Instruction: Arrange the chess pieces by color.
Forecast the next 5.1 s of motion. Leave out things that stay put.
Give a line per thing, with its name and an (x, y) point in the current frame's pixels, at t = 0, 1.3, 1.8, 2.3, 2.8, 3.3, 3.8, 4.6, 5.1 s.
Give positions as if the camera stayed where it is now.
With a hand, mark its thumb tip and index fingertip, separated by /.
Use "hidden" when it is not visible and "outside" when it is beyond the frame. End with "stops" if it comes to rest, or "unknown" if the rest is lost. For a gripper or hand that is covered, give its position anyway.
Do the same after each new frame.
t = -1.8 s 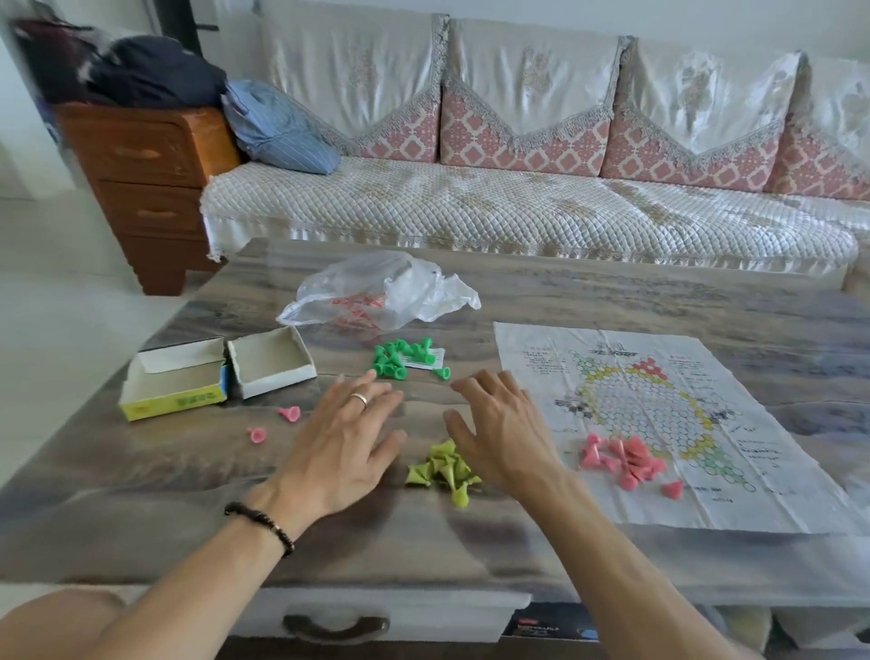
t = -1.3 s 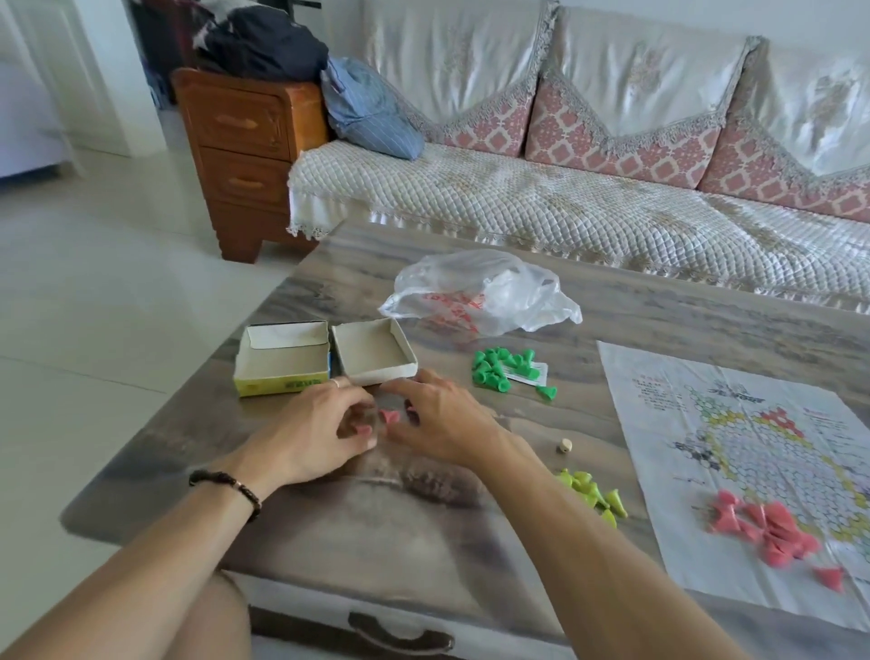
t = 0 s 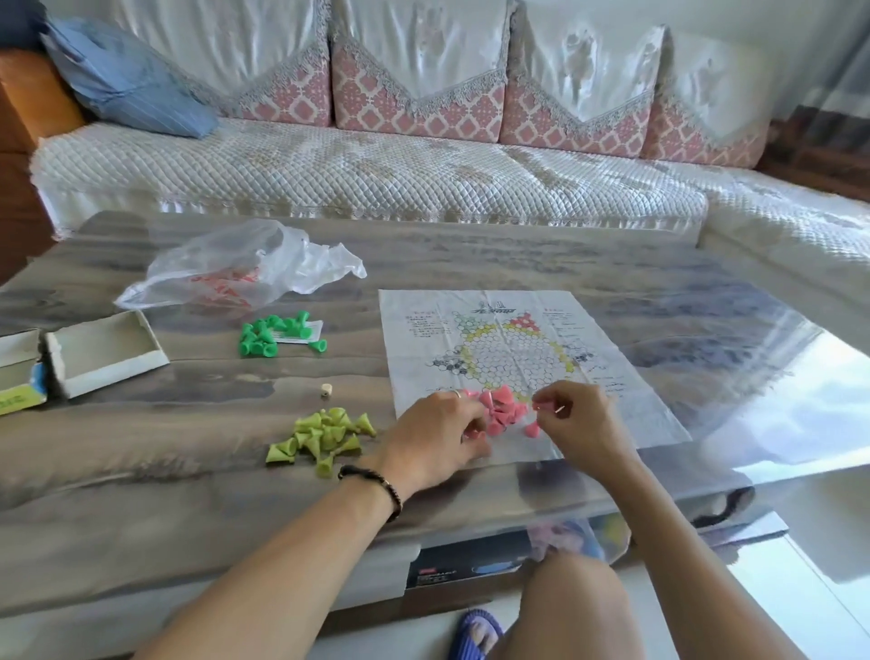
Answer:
bunch of yellow-green pieces: (321, 438) (321, 438) (310, 438) (305, 424) hidden hidden hidden (353, 349) (566, 319)
left hand: (492, 440)/(488, 428) (401, 443)/(393, 414) (318, 461)/(311, 412) (302, 437)/(320, 392) (310, 417)/(307, 412) (303, 396)/(305, 399) (298, 394)/(305, 401) (317, 338)/(327, 346) (546, 311)/(543, 329)
right hand: (545, 408)/(530, 404) (465, 419)/(463, 398) (330, 465)/(326, 391) (323, 420)/(331, 416) (333, 406)/(348, 422) (339, 411)/(348, 414) (335, 408)/(348, 416) (380, 334)/(388, 352) (587, 312)/(592, 331)

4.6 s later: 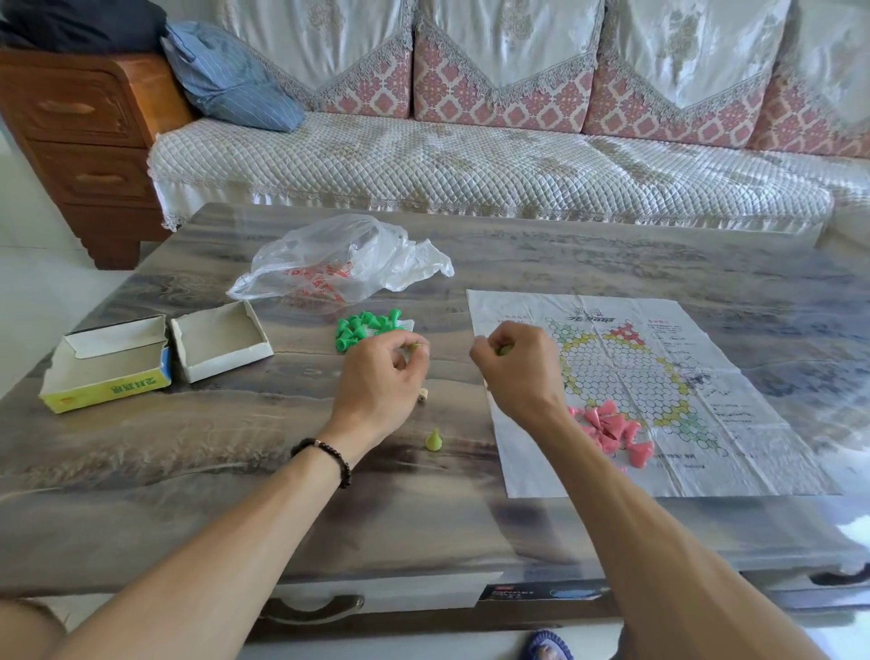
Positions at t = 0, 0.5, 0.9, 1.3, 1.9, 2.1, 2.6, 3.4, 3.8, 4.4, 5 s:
bunch of yellow-green pieces: (455, 357) (687, 336) (704, 354) (707, 379) (708, 377) (706, 375) (710, 375) (710, 375) (710, 375) (710, 375) (698, 374)
yellow-green cone piece: (434, 440) (434, 440) (434, 440) (434, 440) (434, 440) (434, 440) (434, 440) (409, 458) (465, 404) (756, 381) hidden
yellow-green cone piece: hidden hidden hidden hidden hidden hidden hidden (353, 462) (512, 428) (704, 386) hidden
left hand: (421, 343)/(431, 352) (666, 327)/(659, 346) (695, 332)/(690, 346) (713, 329)/(714, 351) (707, 403)/(697, 345) (710, 396)/(700, 349) (630, 384)/(614, 344) (371, 467)/(378, 417) (419, 420)/(416, 422) (695, 400)/(703, 384) (686, 388)/(695, 366)
right hand: (483, 342)/(490, 362) (713, 330)/(718, 353) (727, 343)/(727, 363) (754, 333)/(726, 349) (748, 341)/(725, 359) (743, 343)/(722, 358) (653, 359)/(652, 328) (416, 449)/(404, 418) (469, 404)/(452, 395) (742, 395)/(732, 382) (727, 387)/(726, 366)

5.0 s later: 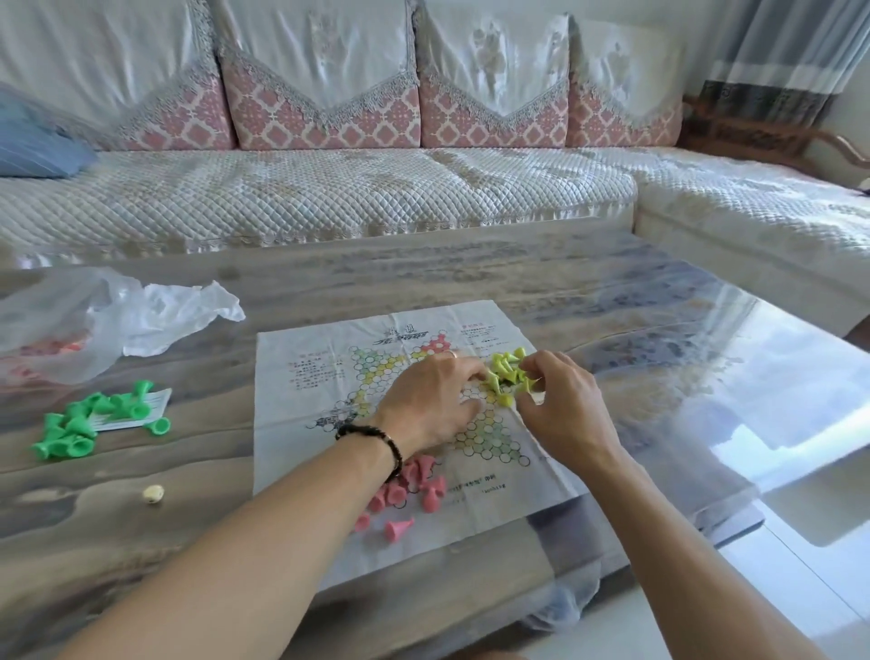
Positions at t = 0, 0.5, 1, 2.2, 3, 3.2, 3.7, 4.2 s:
bunch of green pieces: (96, 419) (96, 419) (116, 413) (95, 416) (106, 400) (140, 378) (334, 349) (337, 361)
left hand: (482, 400)/(490, 373) (232, 428)/(247, 400) (89, 447)/(66, 369) (91, 422)/(67, 424) (68, 403)/(46, 432) (108, 381)/(84, 406) (326, 345)/(302, 359) (326, 326)/(328, 339)
right hand: (522, 388)/(520, 366) (301, 409)/(310, 371) (112, 422)/(133, 376) (126, 398)/(135, 401) (144, 378)/(170, 396) (178, 360)/(203, 379) (361, 339)/(374, 345) (359, 322)/(374, 341)

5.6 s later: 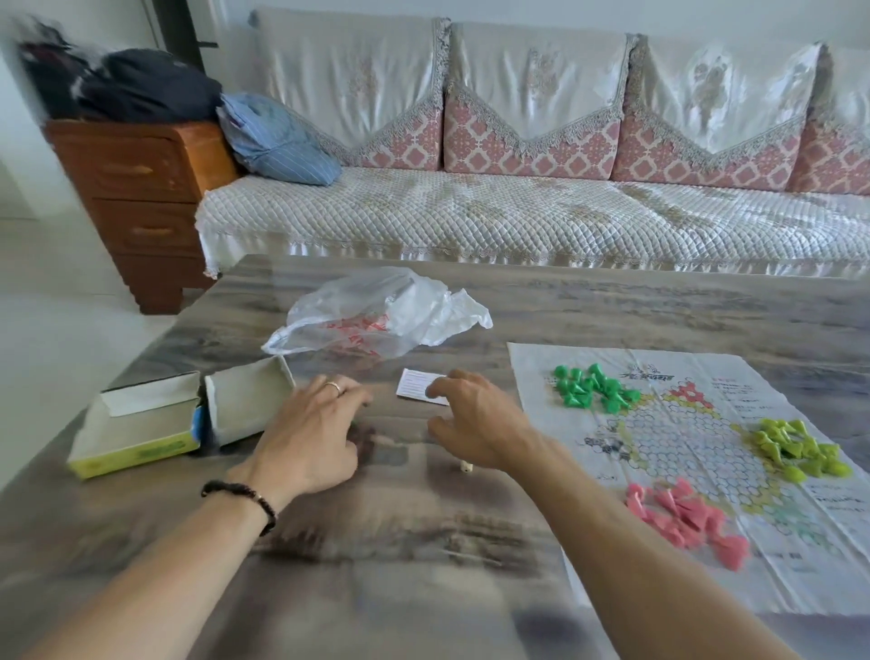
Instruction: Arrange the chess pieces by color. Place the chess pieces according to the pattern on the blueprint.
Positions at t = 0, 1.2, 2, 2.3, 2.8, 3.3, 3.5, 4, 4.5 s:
pink cone piece: hidden hidden hidden hidden hidden (687, 491) (665, 472) (658, 467) (658, 467)
left hand: (347, 434)/(373, 392) (572, 397)/(575, 391) (596, 403)/(589, 356) (590, 395)/(584, 359) (605, 468)/(612, 440) (601, 469)/(611, 452) (607, 466)/(615, 446) stops
right hand: (437, 411)/(427, 383) (610, 414)/(625, 376) (618, 404)/(607, 359) (620, 392)/(621, 348) (693, 482)/(669, 472) (700, 495)/(686, 484) (672, 472)/(659, 449) (686, 461)/(681, 450) (685, 447)/(668, 439)

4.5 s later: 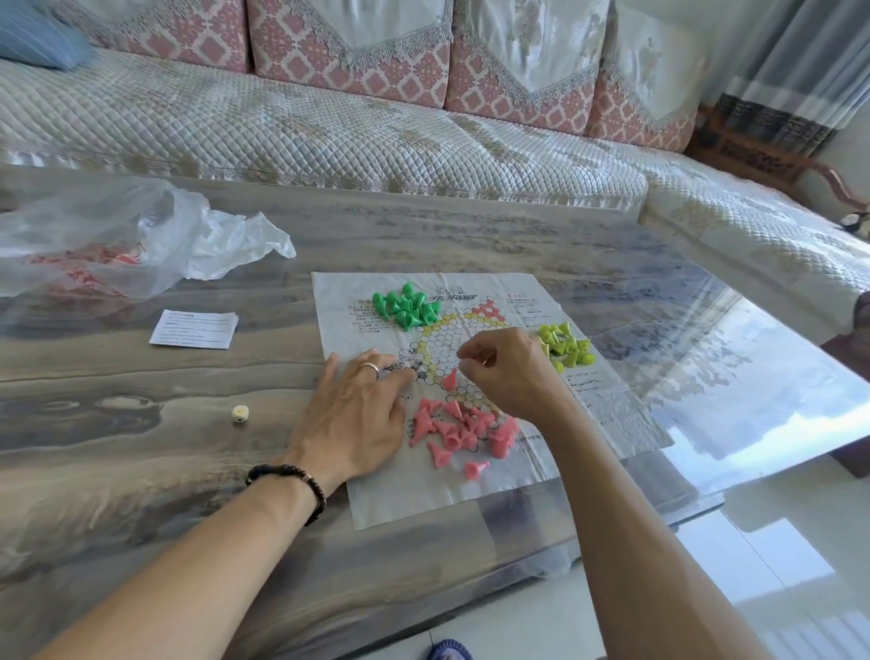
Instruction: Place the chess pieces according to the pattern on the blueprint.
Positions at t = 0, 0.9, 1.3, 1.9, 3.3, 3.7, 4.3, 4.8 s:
pink cone piece: hidden (452, 405) (487, 363) (463, 385) stops
pink cone piece: hidden hidden hidden hidden hidden (504, 435) (516, 420) (497, 397)
left hand: (399, 391)/(416, 363) (400, 391)/(414, 363) (400, 392)/(413, 365) (400, 394)/(412, 364) (400, 398)/(406, 363) (394, 401)/(398, 367) stops
right hand: (470, 358)/(458, 353) (447, 406)/(448, 397) (485, 360)/(477, 363) (465, 388)/(463, 372) (483, 391)/(480, 371) (504, 422)/(506, 424) (516, 422)/(517, 417) (498, 399)/(499, 374)

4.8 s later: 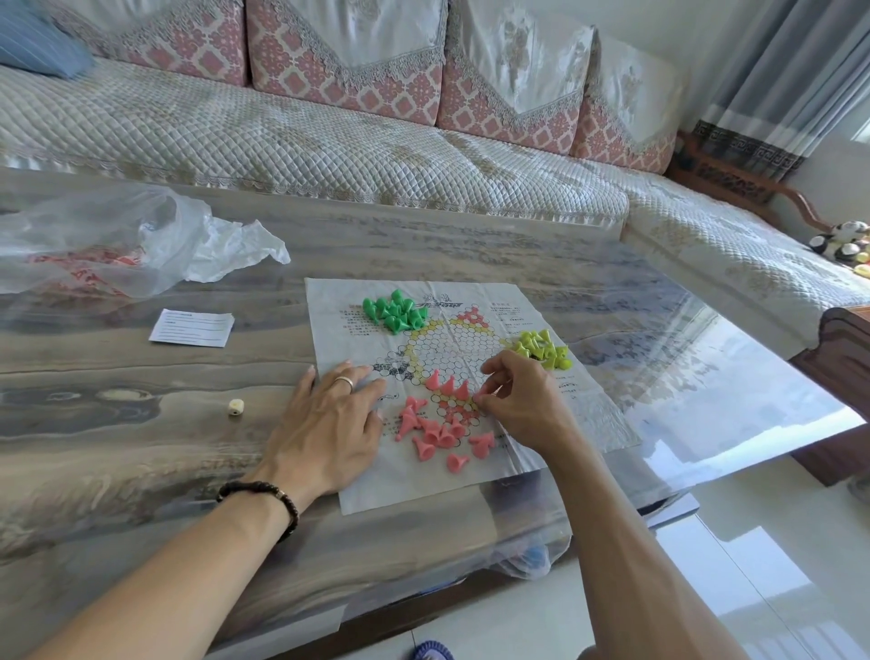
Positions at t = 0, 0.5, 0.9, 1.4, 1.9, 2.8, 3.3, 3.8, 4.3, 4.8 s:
pink cone piece: (484, 438) (484, 438) (500, 427) (504, 403) (493, 401) hidden hidden hidden hidden (491, 404)
pink cone piece: (480, 449) (480, 449) (480, 449) (480, 449) (480, 449) (451, 392) (438, 397) stops
pink cone piece: hidden (414, 404) (414, 404) (414, 404) (414, 404) (414, 404) (414, 404) (414, 404) (430, 358) (468, 365)
right hand: (479, 398)/(480, 374) (481, 424)/(490, 421) (505, 428)/(499, 424) (504, 406)/(502, 407) (505, 403)/(502, 394) (456, 383)/(453, 382) (441, 383)/(435, 381) (413, 404)/(398, 381) (425, 359)/(419, 351) (468, 362)/(464, 359)

